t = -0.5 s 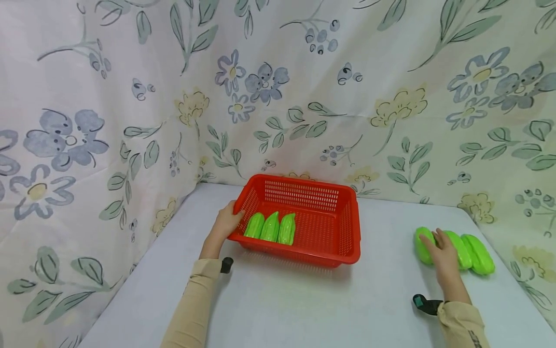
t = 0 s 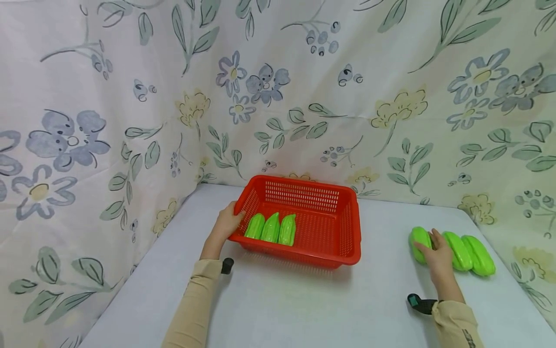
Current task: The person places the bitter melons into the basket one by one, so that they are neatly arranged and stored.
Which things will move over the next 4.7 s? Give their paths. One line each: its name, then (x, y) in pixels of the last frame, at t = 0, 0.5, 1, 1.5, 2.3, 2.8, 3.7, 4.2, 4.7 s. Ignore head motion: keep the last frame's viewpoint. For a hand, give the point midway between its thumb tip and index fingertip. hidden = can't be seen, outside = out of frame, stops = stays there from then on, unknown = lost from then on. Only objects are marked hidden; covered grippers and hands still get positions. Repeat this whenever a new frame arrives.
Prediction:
green bitter melon: (421, 245) (416, 239) (413, 227) (410, 214) (400, 200) (390, 194) (362, 186) (348, 186) (335, 188)
right hand: (429, 235) (424, 230) (421, 218) (419, 206) (410, 191) (399, 185) (369, 176) (354, 177) (339, 179)

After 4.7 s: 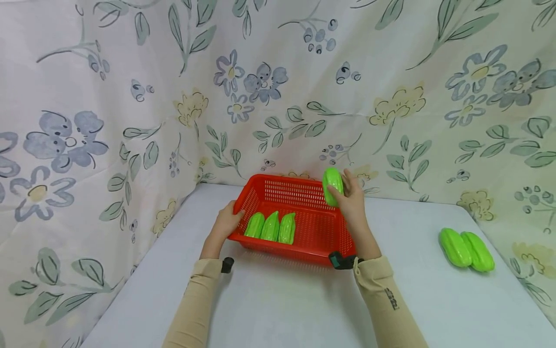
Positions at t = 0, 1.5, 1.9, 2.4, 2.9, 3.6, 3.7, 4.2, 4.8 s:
green bitter melon: (334, 187) (311, 202) (309, 207) (310, 213) (306, 217) (303, 227) stops
right hand: (338, 177) (313, 192) (308, 197) (303, 204) (300, 209) (298, 211) (299, 210) (300, 213) (303, 208)

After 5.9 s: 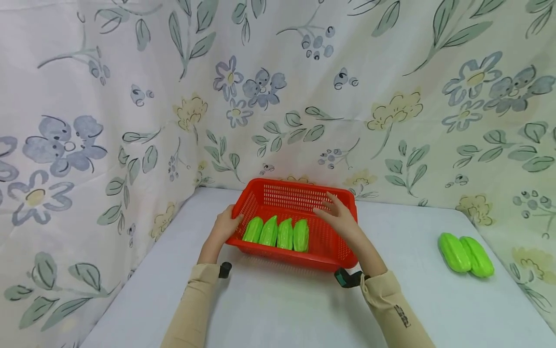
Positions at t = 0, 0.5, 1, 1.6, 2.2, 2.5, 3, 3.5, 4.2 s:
right hand: (320, 201) (338, 199) (358, 197) (379, 199) (397, 202) (406, 204) (428, 210) (450, 222) (460, 231)

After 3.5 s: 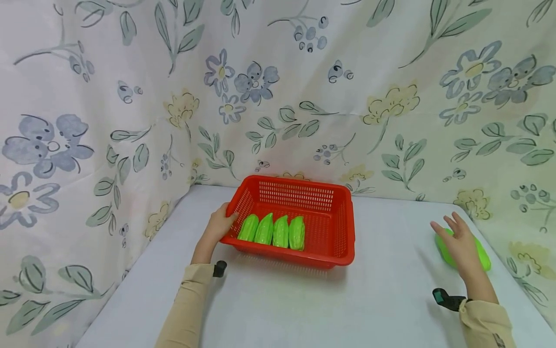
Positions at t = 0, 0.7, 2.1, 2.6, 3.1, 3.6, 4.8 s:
green bitter melon: (448, 248) (448, 248) hidden (439, 246) (438, 246) (438, 246) (414, 230)
right hand: (448, 218) (457, 227) unknown

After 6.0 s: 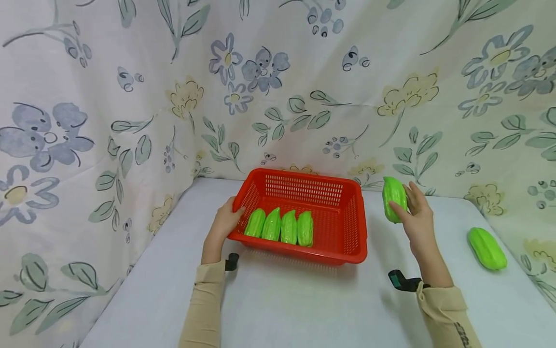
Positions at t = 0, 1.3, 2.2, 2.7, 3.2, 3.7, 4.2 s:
green bitter melon: (394, 199) (363, 196) (339, 201) (328, 208) (323, 223) (321, 227) (322, 233)
right hand: (405, 191) (370, 187) (343, 191) (331, 198) (322, 211) (320, 215) (322, 217)

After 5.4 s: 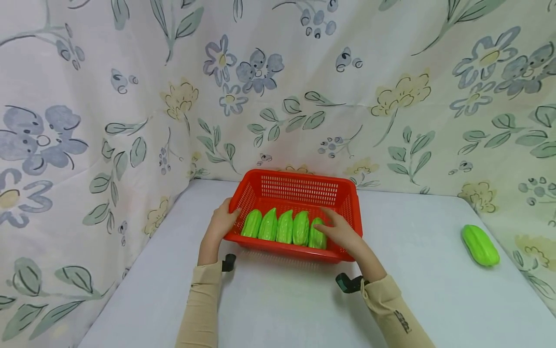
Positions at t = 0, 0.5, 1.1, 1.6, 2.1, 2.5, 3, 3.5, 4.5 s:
right hand: (318, 216) (325, 205) (341, 197) (358, 196) (378, 198) (396, 199) (419, 205) (445, 212) (503, 231)

